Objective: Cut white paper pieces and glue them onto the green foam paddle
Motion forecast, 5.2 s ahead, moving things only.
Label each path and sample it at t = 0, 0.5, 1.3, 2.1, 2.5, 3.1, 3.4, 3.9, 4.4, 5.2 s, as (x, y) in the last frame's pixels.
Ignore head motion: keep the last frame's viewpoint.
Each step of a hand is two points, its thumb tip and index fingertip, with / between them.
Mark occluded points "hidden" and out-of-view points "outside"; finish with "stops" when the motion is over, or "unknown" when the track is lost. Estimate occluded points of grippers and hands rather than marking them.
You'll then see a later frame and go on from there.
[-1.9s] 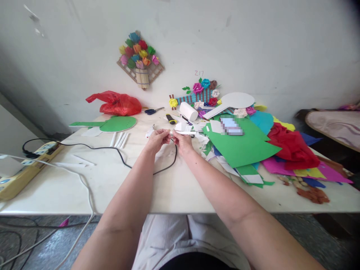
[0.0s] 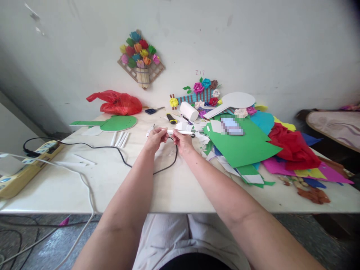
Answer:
rolled white paper stick: (179, 132) (178, 131) (174, 130) (168, 136) (170, 138) (172, 141) (172, 142) (171, 141) (171, 138) (168, 136)
left hand: (169, 129)/(167, 133) (167, 127)/(167, 129) (164, 127)/(164, 128) (161, 129)/(161, 130) (164, 130)/(164, 130) (166, 131)/(166, 132) (166, 130)/(166, 131) (165, 128)/(166, 131) (167, 130)/(167, 133) (165, 128)/(164, 131)
right hand: (173, 130)/(174, 131) (174, 129)/(175, 131) (172, 130)/(172, 130) (190, 123)/(187, 123) (176, 127)/(172, 133) (167, 140)/(169, 144) (166, 141)/(168, 143) (168, 138)/(168, 143) stops

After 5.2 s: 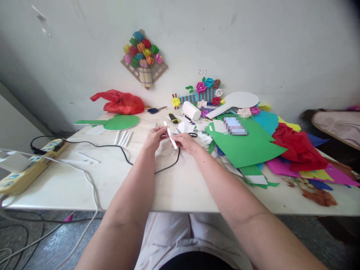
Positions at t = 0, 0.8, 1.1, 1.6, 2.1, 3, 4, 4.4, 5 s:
rolled white paper stick: (170, 135) (163, 133) (161, 134) (156, 132) (155, 132) (160, 137) stops
white corded hot glue gun: hidden hidden hidden hidden (177, 119) (179, 127) stops
left hand: (167, 128)/(166, 130) (159, 126)/(161, 127) (158, 127)/(160, 127) (154, 125)/(156, 124) (154, 124)/(155, 124) (163, 129)/(163, 130) stops
right hand: (170, 134)/(170, 141) (182, 137)/(182, 135) (169, 138)/(168, 134) (161, 132)/(159, 132) (171, 125)/(174, 123) (177, 132)/(180, 138) stops

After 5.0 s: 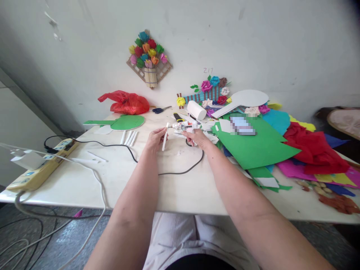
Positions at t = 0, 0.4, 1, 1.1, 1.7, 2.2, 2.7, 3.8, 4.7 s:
right hand: (181, 133)/(187, 137) (182, 131)/(187, 136) (182, 131)/(187, 136) (182, 131)/(187, 135) (186, 127)/(186, 133) (187, 130)/(186, 135) (186, 130)/(185, 135) (188, 129)/(187, 135) (185, 131)/(186, 137)

